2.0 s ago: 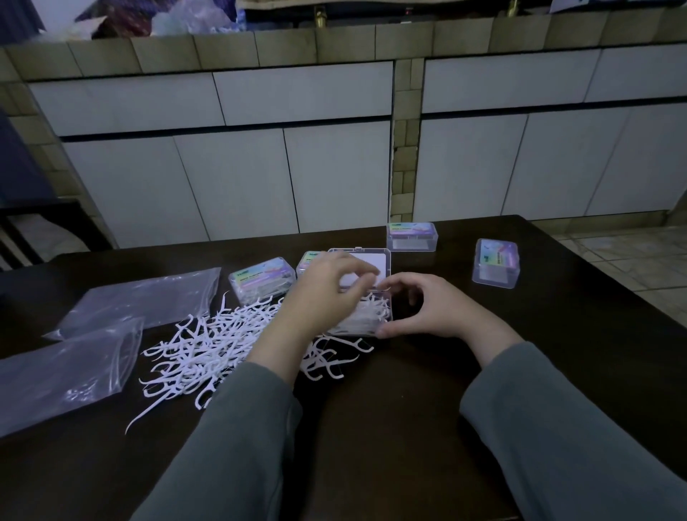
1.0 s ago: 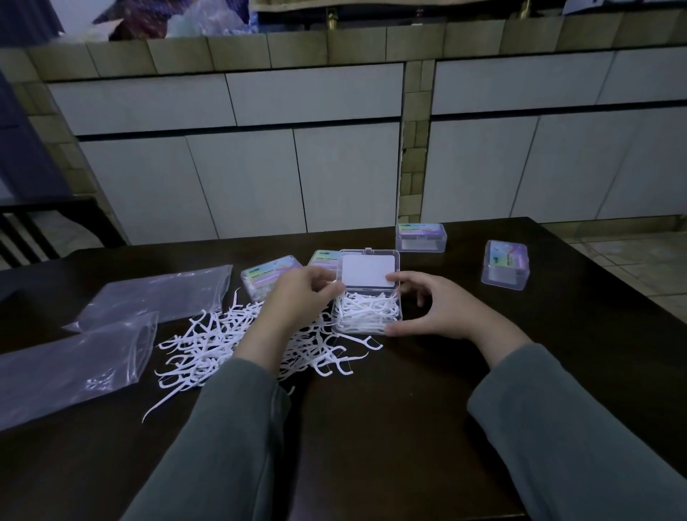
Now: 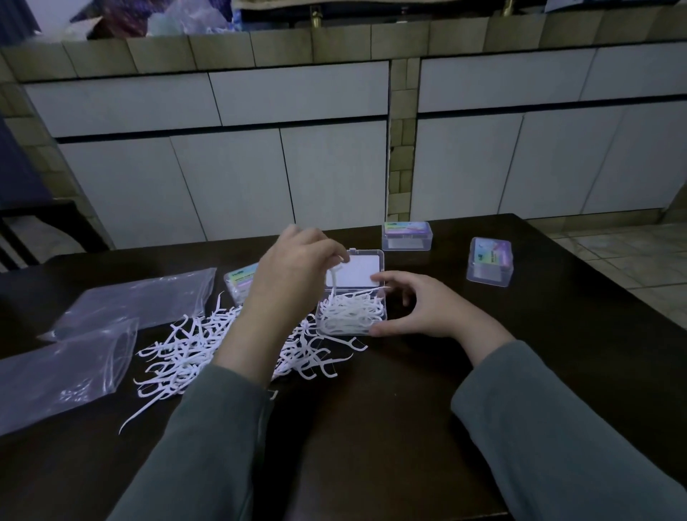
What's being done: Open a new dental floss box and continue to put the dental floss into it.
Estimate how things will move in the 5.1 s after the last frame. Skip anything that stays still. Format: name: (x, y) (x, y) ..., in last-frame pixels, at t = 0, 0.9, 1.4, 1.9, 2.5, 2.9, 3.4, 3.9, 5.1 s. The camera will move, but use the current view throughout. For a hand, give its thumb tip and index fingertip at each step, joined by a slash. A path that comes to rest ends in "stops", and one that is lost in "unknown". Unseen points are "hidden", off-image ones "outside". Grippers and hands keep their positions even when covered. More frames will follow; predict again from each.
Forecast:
left hand: (331, 252)/(342, 252) (366, 306)/(367, 306) (380, 306)/(379, 270) (322, 279)/(329, 268) (354, 293)/(350, 293) (338, 280)/(334, 288) (357, 293)/(361, 291) (359, 295)/(362, 295) (302, 336)/(299, 333)
right hand: (367, 327)/(370, 273) (368, 327)/(369, 274) (369, 326)/(370, 271) (369, 325)/(370, 272) (369, 325)/(371, 272) (369, 325)/(371, 271) (369, 325)/(371, 271) (368, 326)/(371, 273) (341, 341)/(345, 329)

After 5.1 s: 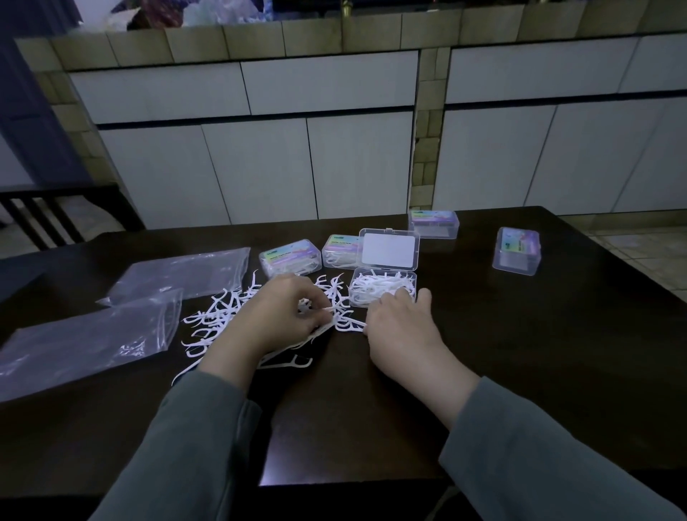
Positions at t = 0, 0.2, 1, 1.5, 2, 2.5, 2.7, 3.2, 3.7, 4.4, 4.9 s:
white floss pick: (306, 305) (304, 298) (324, 234) (368, 211) (389, 254) hidden hidden hidden hidden hidden hidden
white floss pick: hidden hidden hidden hidden hidden hidden hidden hidden hidden (306, 256) (339, 203)
white floss pick: hidden hidden hidden hidden hidden hidden hidden hidden hidden (366, 265) (383, 244)
left hand: (334, 311)/(331, 308) (332, 300)/(329, 301) (326, 242)/(325, 244) (380, 218)/(376, 220) (392, 242)/(392, 243) (384, 269)/(388, 262) (364, 263)/(366, 254) (362, 269)/(364, 268) (326, 323)/(321, 304) (311, 262)/(308, 266) (352, 210)/(348, 214)
right hand: (370, 318)/(373, 308) (371, 315)/(371, 310) (385, 256)/(381, 248) (386, 265)/(387, 257) (382, 296)/(400, 251) (389, 297)/(398, 257) (389, 299)/(396, 260) (386, 300)/(400, 255) (336, 323)/(336, 307) (366, 263)/(366, 264) (378, 254)/(383, 257)

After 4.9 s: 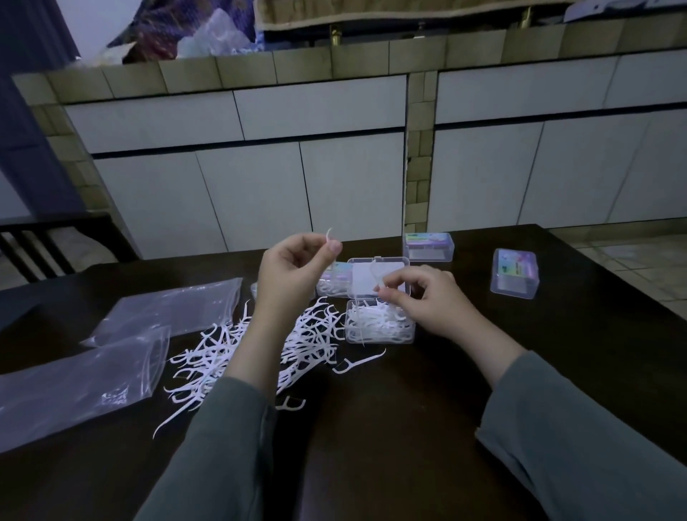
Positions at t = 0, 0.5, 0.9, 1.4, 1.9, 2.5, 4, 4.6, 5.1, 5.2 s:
clear plastic floss box with pastel label: (379, 308) (379, 308) (380, 308) (381, 309) (384, 312) (381, 314) (385, 315) (393, 314) stops
white floss pick: (328, 236) (328, 268) (355, 294) hidden hidden hidden hidden hidden hidden hidden
left hand: (342, 242)/(339, 246) (344, 266)/(338, 269) (372, 295)/(364, 295) (372, 291)/(372, 286) (375, 306)/(386, 303) (372, 334)/(374, 329) (374, 293)/(390, 286) (386, 293)/(394, 291) (387, 312)/(383, 284) (387, 320)/(393, 279)
right hand: (371, 286)/(376, 288) (380, 299)/(381, 285) (372, 309)/(379, 289) (387, 335)/(393, 289) (384, 342)/(385, 295) (385, 341)/(388, 295) (386, 341)/(388, 295) (389, 338)/(397, 282) stops

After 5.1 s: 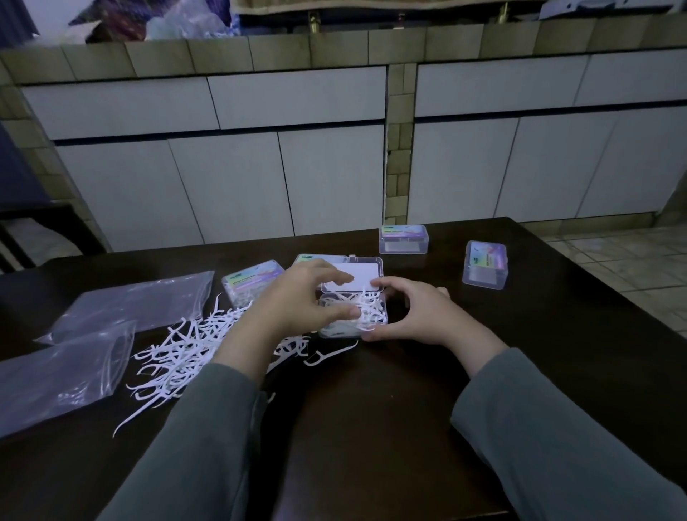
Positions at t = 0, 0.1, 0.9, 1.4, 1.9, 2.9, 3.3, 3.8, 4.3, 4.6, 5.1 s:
left hand: (359, 303)/(356, 275) (360, 312)/(367, 271) (344, 282)/(358, 286) (332, 279)/(340, 280) (313, 291)/(317, 283) (319, 293)/(322, 287) (386, 297)/(382, 283) (386, 299)/(391, 293) (328, 263)/(334, 256) (330, 312)/(333, 303) (333, 313)/(331, 292)

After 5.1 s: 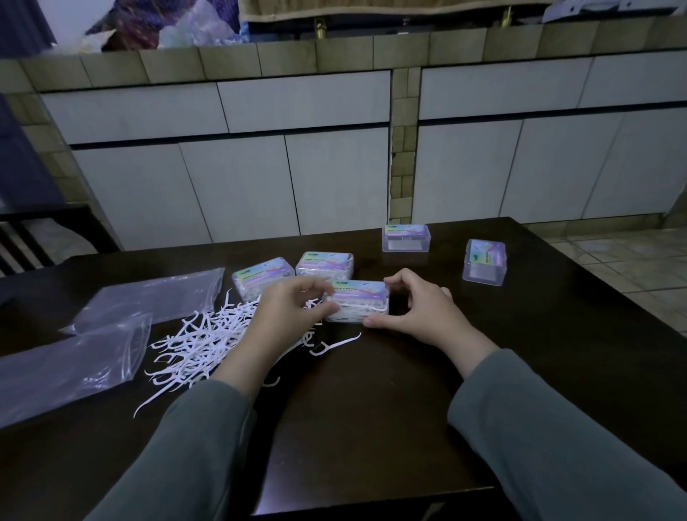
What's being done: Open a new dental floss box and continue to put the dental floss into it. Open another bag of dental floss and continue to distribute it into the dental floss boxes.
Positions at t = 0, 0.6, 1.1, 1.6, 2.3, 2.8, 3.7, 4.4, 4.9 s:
clear plastic floss box with pastel label: (357, 301) (358, 300) (360, 301) (366, 300) (361, 300) (363, 287) (340, 262) stops
clear plastic floss box with pastel label: (406, 238) (406, 238) (406, 238) (406, 238) (406, 238) (406, 238) (400, 236) (402, 249) (408, 285)
left hand: (337, 306)/(335, 287) (339, 307)/(329, 286) (341, 310)/(341, 289) (345, 310)/(350, 300) (340, 287)/(345, 283) (317, 268)/(329, 257) (381, 288)/(381, 266) (385, 296)/(382, 279) (381, 300)/(386, 289)
right hand: (361, 317)/(382, 281) (365, 315)/(375, 276) (368, 316)/(376, 283) (378, 309)/(377, 284) (365, 314)/(358, 287) (366, 294)/(362, 271) (399, 247)/(395, 228) (401, 265)/(395, 237) (407, 297)/(394, 267)

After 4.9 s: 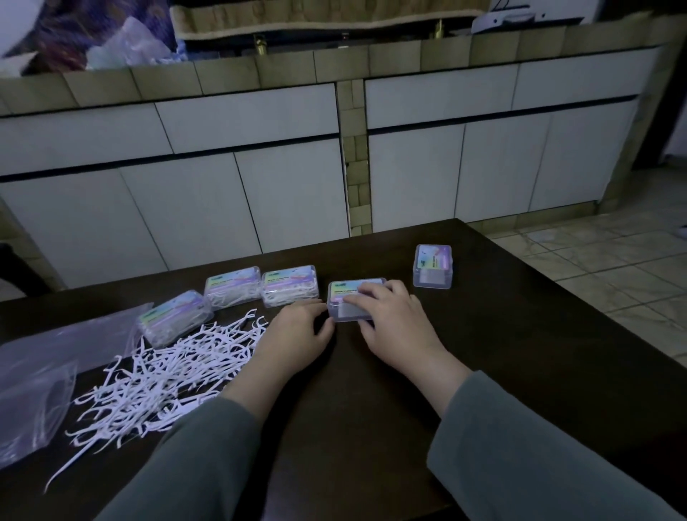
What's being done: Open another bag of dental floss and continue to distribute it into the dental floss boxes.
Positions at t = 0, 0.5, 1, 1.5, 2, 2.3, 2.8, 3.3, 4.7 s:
clear plastic floss box with pastel label: (354, 300) (336, 308) (330, 317) (324, 322) (316, 314) (320, 314) (320, 316) (322, 311) (322, 311)
left hand: (332, 318)/(337, 304) (342, 319)/(338, 302) (344, 319)/(324, 286) (340, 302)/(326, 306) (278, 275)/(282, 265) (299, 300)/(294, 274) (297, 301)/(297, 298) (248, 316)/(248, 293) (101, 363)/(144, 355)
right hand: (357, 312)/(342, 282) (346, 324)/(351, 277) (337, 327)/(335, 286) (335, 334)/(336, 281) (328, 336)/(336, 268) (330, 339)/(336, 281) (328, 341)/(336, 285) (250, 361)/(258, 327) (160, 354)/(185, 345)

